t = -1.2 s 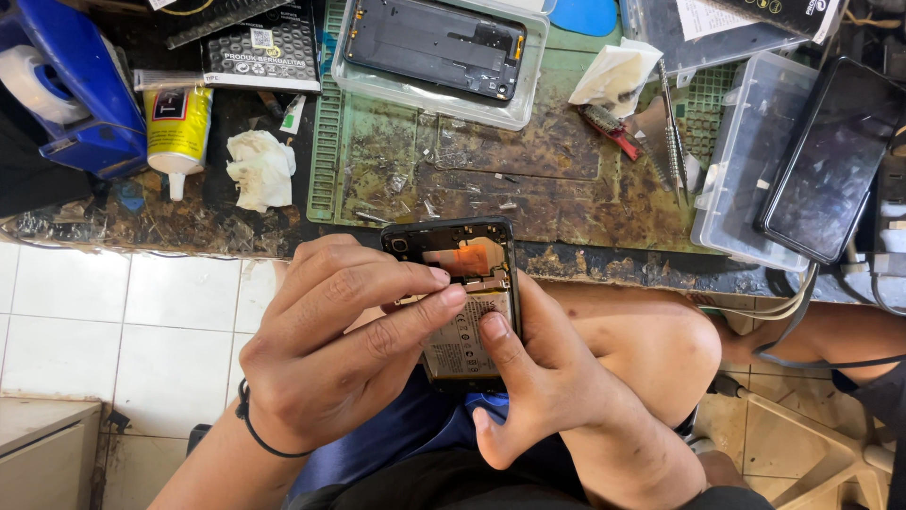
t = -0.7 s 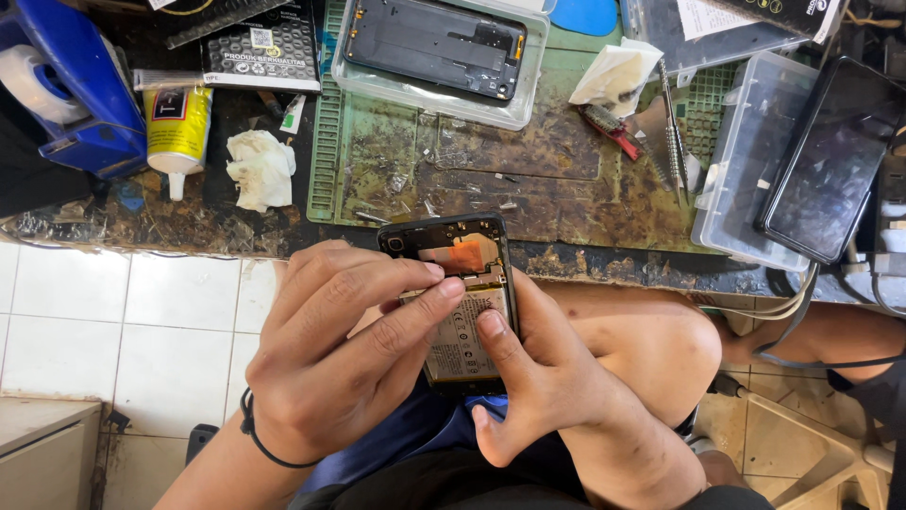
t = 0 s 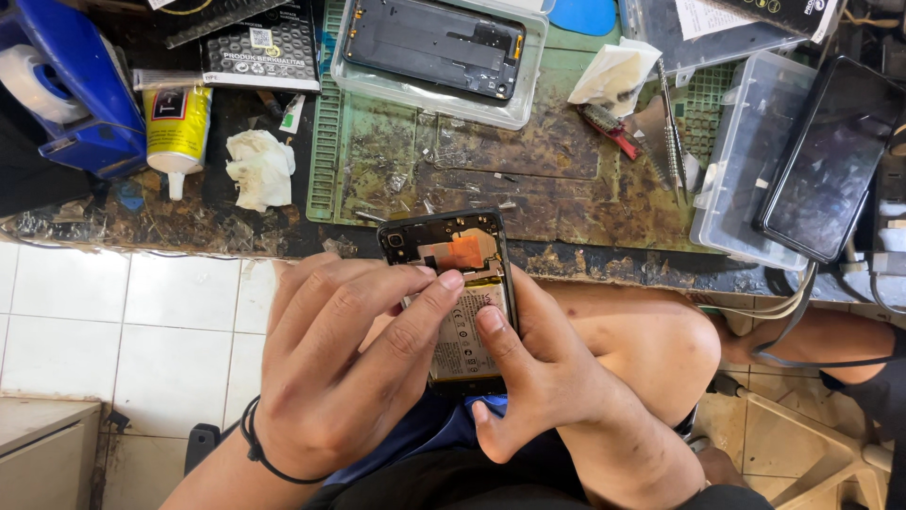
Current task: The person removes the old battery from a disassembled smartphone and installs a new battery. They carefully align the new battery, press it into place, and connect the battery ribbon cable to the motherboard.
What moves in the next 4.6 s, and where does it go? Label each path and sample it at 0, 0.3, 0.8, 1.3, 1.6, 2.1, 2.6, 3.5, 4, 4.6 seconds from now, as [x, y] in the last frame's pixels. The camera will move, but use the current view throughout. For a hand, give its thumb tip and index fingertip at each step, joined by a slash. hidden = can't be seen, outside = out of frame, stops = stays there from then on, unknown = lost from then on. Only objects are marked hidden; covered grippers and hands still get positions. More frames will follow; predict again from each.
opened black smartphone with exposed battery: [456, 302] [454, 302] [456, 300] [456, 303] [457, 304] [449, 302] [450, 302] [443, 298] [418, 316] [434, 332]
left hand: [436, 315]/[453, 292] [430, 318]/[452, 291] [425, 314]/[451, 289] [423, 323]/[451, 296] [421, 325]/[453, 297] [413, 316]/[445, 288] [428, 333]/[446, 284] [368, 287]/[342, 183] [420, 292]/[391, 230] [439, 321]/[416, 271]
right hand: [470, 411]/[487, 320] [466, 412]/[479, 306] [466, 407]/[480, 301] [473, 412]/[486, 320] [475, 413]/[489, 325] [464, 405]/[475, 323] [471, 401]/[480, 315] [475, 384]/[472, 296] [441, 407]/[440, 287] [466, 399]/[461, 312]

